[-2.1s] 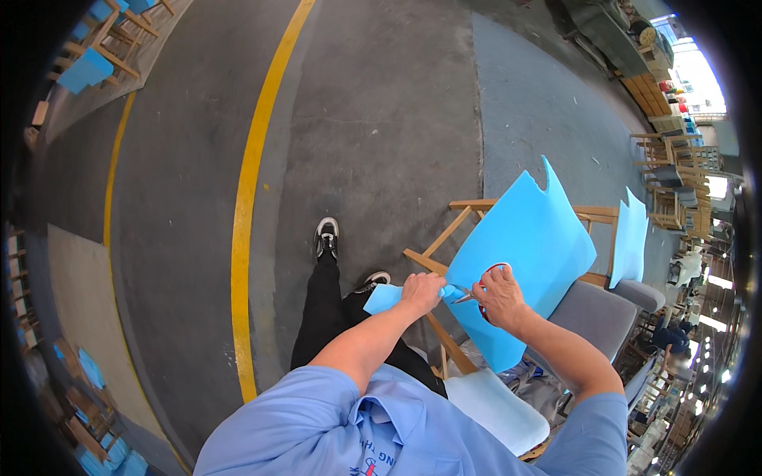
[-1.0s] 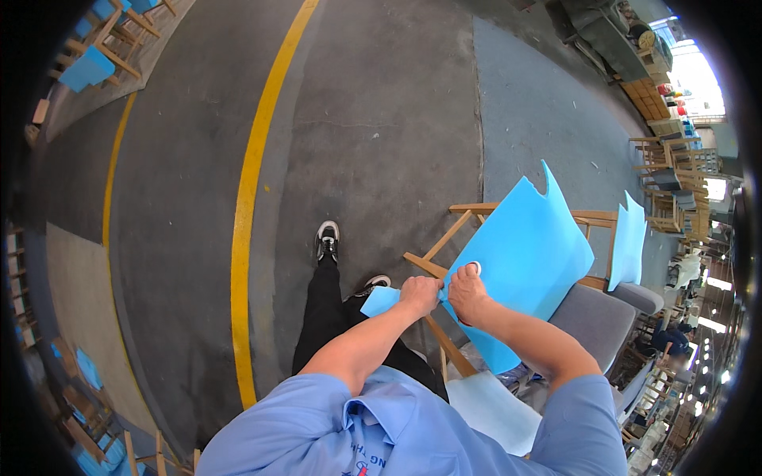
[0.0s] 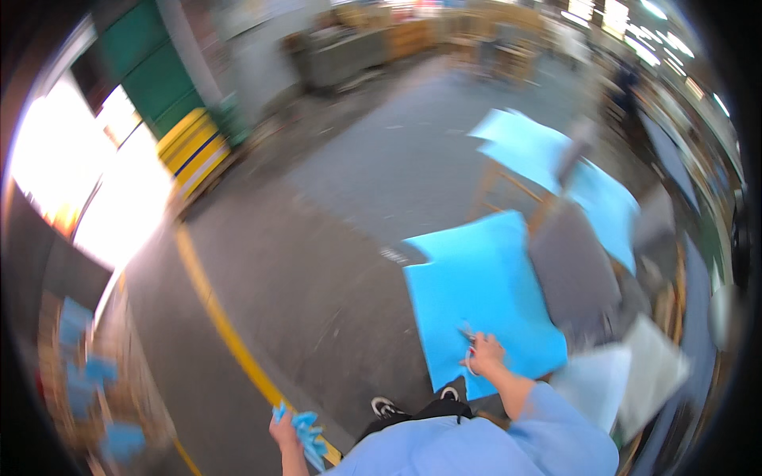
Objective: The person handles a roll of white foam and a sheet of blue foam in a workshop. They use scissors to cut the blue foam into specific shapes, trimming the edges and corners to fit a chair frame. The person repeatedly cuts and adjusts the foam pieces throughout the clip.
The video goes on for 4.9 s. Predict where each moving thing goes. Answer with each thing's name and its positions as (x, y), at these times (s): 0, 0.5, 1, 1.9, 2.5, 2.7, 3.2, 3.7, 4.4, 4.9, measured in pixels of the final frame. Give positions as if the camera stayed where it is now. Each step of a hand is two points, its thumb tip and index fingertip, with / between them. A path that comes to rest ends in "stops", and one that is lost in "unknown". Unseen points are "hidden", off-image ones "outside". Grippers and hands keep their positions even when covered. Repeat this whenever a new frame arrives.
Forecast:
red and white scissors: (472, 347) (458, 340) (461, 340) outside outside outside outside outside outside outside
bunch of blue foam scraps: (305, 433) hidden hidden outside outside outside (394, 431) (334, 405) (374, 456) (383, 414)
wooden chair with grey backrest: hidden outside outside outside outside outside (462, 463) (463, 440) (470, 440) (480, 420)
blue foam sheet: hidden outside outside outside outside outside outside outside outside (418, 472)
left hand: (288, 409)/(285, 402) (345, 336)/(345, 355) (346, 271)/(355, 277) outside outside outside (430, 447)/(424, 455) (361, 417)/(389, 398) (398, 458)/(417, 435) (417, 414)/(441, 392)
right hand: (460, 362)/(476, 339) (450, 355)/(464, 333) (444, 347)/(463, 336) outside outside outside outside outside outside outside

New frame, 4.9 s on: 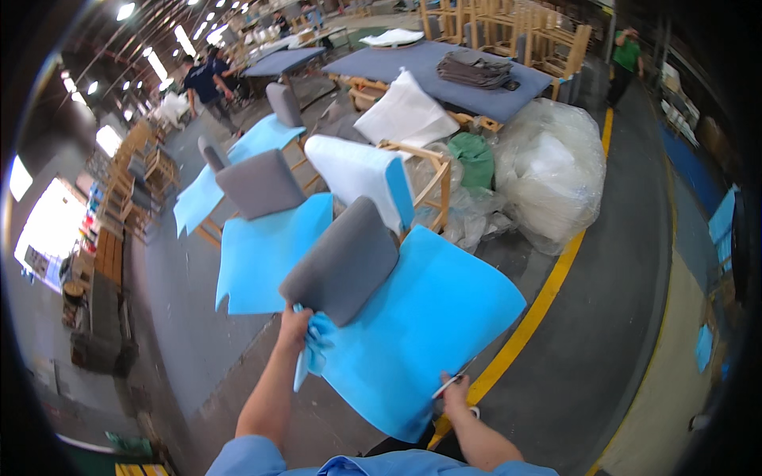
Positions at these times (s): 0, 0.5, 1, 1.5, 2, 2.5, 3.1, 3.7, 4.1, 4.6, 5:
red and white scissors: (448, 383) (486, 351) (400, 311) (402, 316) (402, 316) (402, 316) (413, 304) (366, 399) stops
bunch of blue foam scraps: (314, 343) (316, 446) (405, 462) (400, 447) outside (386, 452) (389, 451) (394, 446) stops
blue foam sheet: (417, 327) (394, 356) (394, 356) (394, 356) (394, 345) (394, 342) (397, 337) (403, 339) stops
left hand: (312, 313)/(303, 292) (295, 421)/(291, 413) (369, 450)/(373, 448) (368, 435)/(373, 434) (380, 437)/(365, 432) (386, 413)/(380, 412) (382, 414)/(377, 410) stops
right hand: (442, 370)/(453, 371) (474, 352)/(481, 333) (401, 350)/(375, 331) (398, 405)/(358, 404) (387, 408)/(371, 407) (373, 407)/(364, 406) (429, 308)/(419, 293) (385, 390)/(360, 387) (370, 388)/(361, 387) (376, 391)/(363, 389) (381, 393)/(374, 388)

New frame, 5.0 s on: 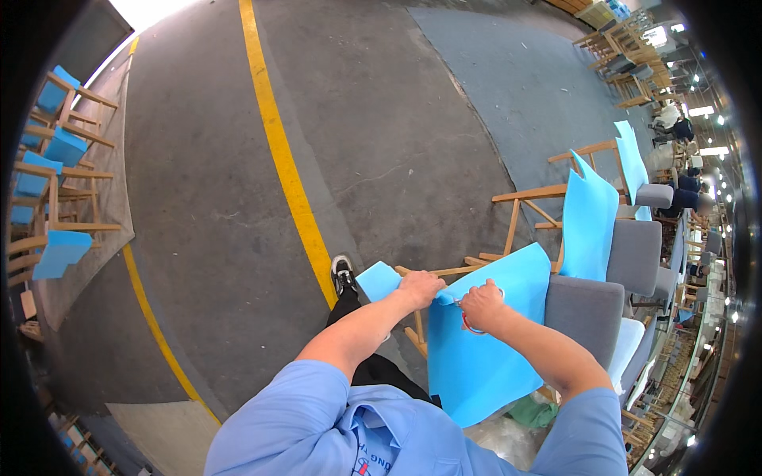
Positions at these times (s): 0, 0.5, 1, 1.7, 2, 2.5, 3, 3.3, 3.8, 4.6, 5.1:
red and white scissors: (470, 307) (455, 301) (454, 290) (438, 279) (514, 298) (522, 338) stops
bunch of blue foam scraps: (381, 282) (381, 283) (364, 271) (369, 263) (328, 265) (315, 403) (382, 428) (385, 438) (419, 428) (442, 428) (441, 433)
left hand: (430, 295)/(439, 287) (431, 294)/(439, 289) (419, 276)/(425, 268) (415, 249)/(417, 237) (342, 246)/(342, 229) (327, 374)/(322, 374) (396, 409)/(400, 404) (408, 422)/(403, 423) (428, 417)/(423, 408) (435, 418)/(427, 412) (435, 422)/(426, 416)
right hand: (468, 318)/(473, 309) (454, 300)/(456, 298) (449, 302)/(455, 287) (440, 281)/(443, 273) (508, 310)/(520, 296) (485, 371)/(498, 354) (458, 407)/(454, 389) (465, 393)/(449, 382) (465, 381)/(454, 368) (482, 341)/(476, 312) (500, 325)/(503, 284)

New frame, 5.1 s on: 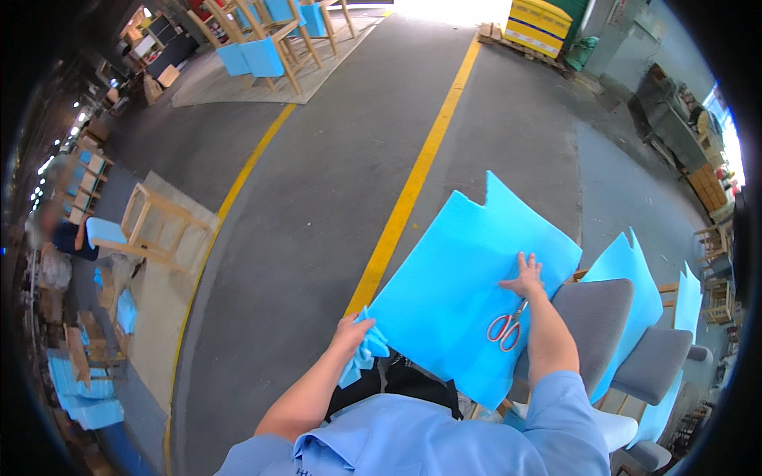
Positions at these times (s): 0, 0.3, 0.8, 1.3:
bunch of blue foam scraps: (364, 346) (365, 347) (378, 350) (378, 352)
left hand: (375, 319)/(372, 316) (370, 315)/(372, 316) (381, 318)/(383, 320) (382, 318)/(386, 322)
right hand: (500, 286)/(522, 250) (500, 281)/(517, 251) (500, 269)/(517, 249) (405, 330)/(399, 312)

